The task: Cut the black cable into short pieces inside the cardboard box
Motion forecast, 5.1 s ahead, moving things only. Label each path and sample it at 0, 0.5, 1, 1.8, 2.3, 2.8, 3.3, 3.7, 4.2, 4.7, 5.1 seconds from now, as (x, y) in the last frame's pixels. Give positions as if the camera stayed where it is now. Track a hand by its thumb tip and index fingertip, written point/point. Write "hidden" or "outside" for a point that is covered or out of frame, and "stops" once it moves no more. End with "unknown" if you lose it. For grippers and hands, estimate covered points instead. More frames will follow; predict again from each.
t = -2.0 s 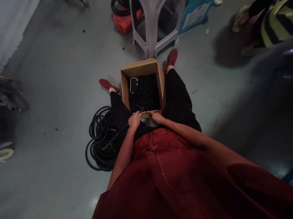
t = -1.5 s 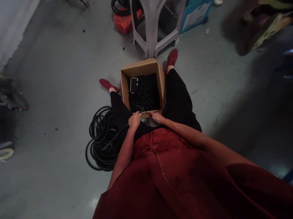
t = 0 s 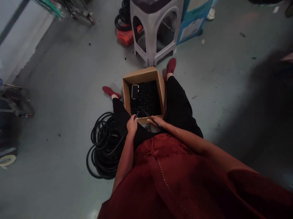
left hand: (137, 118)/(136, 115) (137, 119)/(136, 115) (139, 120)/(139, 116) (142, 119)/(142, 116) (142, 120)/(142, 116) (139, 121)/(140, 116) (138, 118)/(137, 115) (139, 118)/(138, 115) (140, 119)/(140, 116) stops

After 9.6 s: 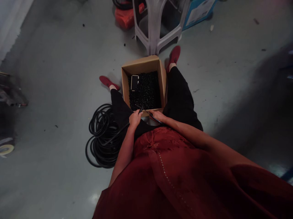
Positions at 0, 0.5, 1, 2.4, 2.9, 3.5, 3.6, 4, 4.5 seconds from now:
black-handled scissors: (149, 113) (151, 110) (153, 108) (149, 114) stops
right hand: (150, 117)/(149, 114) (150, 114)/(150, 113) (150, 110)/(151, 112) (146, 118)/(147, 114) (147, 118)/(148, 114) (150, 117)/(149, 115) stops

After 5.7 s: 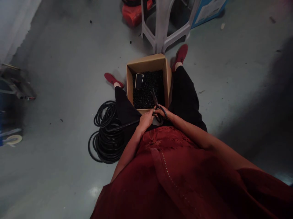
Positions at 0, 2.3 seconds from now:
coiled black cable: (108, 134) (85, 149)
left hand: (153, 117)/(153, 111) outside
right hand: (153, 111)/(155, 108) (149, 104)/(152, 102)

